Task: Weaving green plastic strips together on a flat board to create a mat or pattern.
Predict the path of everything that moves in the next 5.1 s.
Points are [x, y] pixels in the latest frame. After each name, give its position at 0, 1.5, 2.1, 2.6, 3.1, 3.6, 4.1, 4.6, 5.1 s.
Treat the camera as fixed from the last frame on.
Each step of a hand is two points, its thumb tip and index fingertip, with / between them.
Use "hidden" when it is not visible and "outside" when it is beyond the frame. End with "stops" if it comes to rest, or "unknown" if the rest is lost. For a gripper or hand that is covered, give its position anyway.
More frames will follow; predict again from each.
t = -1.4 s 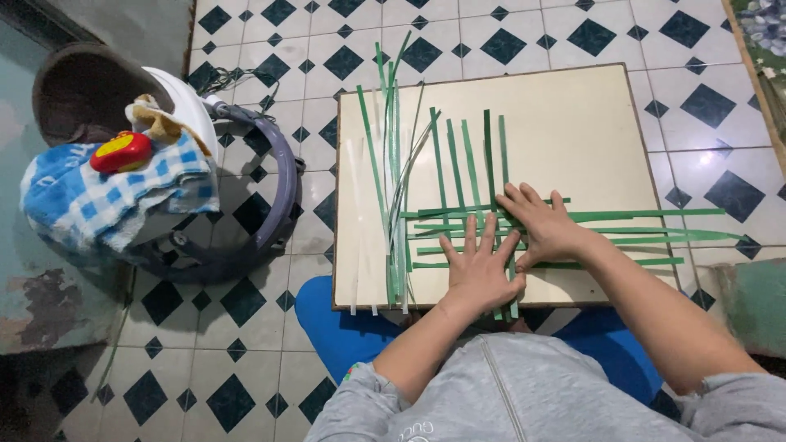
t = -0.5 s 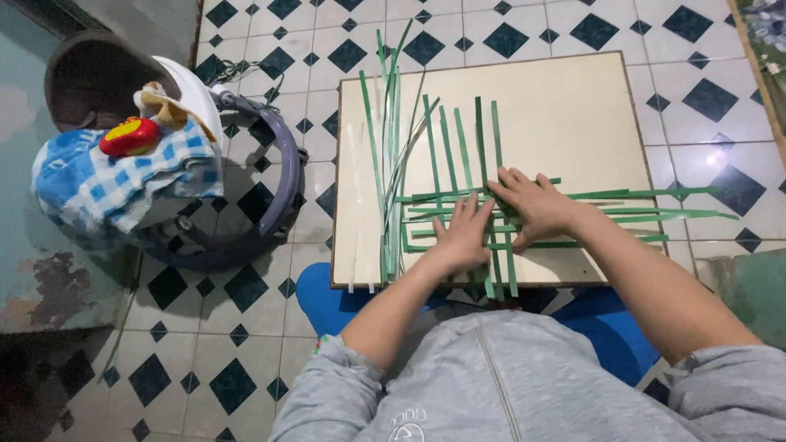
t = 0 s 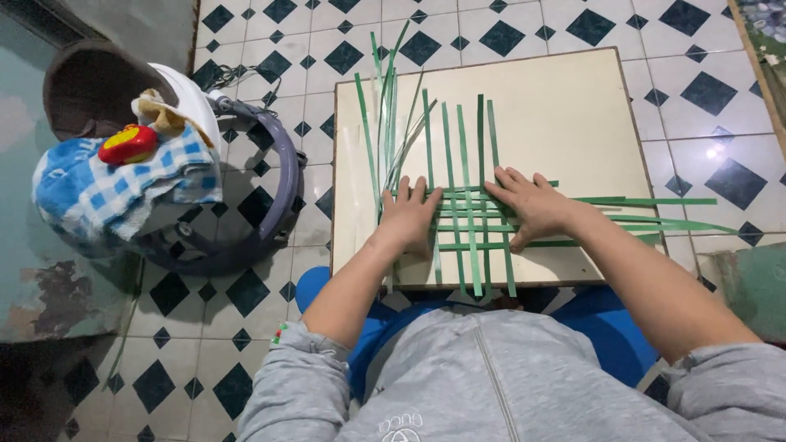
left hand: [429, 260]/[441, 191] [432, 244]/[442, 207] [432, 247]/[441, 208] [450, 285]/[438, 254] [433, 287]/[441, 269] [427, 273]/[447, 231] [424, 256]/[441, 194] [420, 238]/[432, 211] [422, 240]/[437, 198]
right hand: [514, 253]/[485, 183] [521, 235]/[492, 198] [522, 233]/[497, 202] [523, 233]/[499, 202] [524, 229]/[501, 204] [524, 234]/[502, 206] [529, 233]/[503, 206] [527, 230]/[504, 204] [527, 233]/[506, 189]

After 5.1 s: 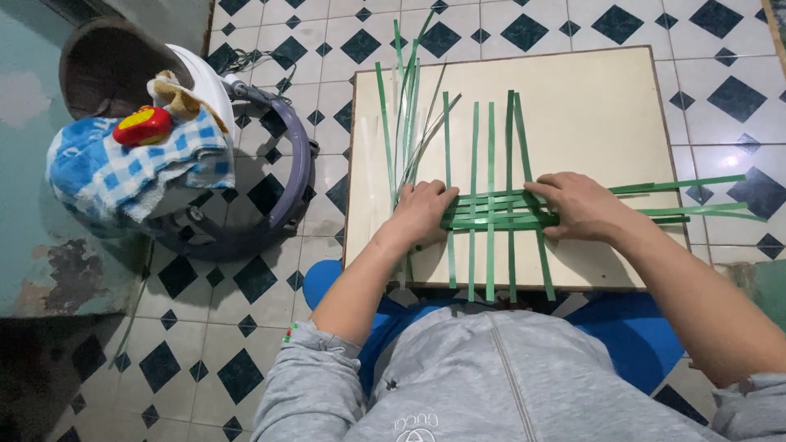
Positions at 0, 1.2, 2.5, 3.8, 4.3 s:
left hand: [437, 235]/[455, 193] [454, 237]/[451, 168] [460, 245]/[481, 176] [510, 241]/[521, 192] [521, 238]/[523, 192]
right hand: [546, 233]/[526, 186] [537, 228]/[523, 177] [535, 234]/[522, 177] [534, 234]/[520, 183] [543, 252]/[545, 226]

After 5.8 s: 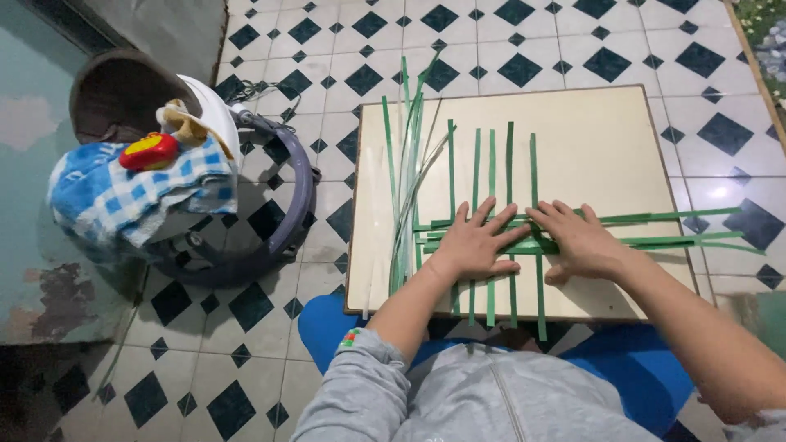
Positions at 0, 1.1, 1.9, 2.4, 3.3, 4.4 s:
left hand: [526, 267]/[529, 227] [529, 269]/[533, 237] [525, 272]/[523, 241] [527, 261]/[522, 241] [531, 271]/[528, 240] [521, 278]/[517, 248]
right hand: [549, 281]/[529, 210] [532, 279]/[514, 202] [497, 229]/[501, 193] [438, 241]/[437, 240] [521, 294]/[519, 227] [411, 225]/[411, 221]

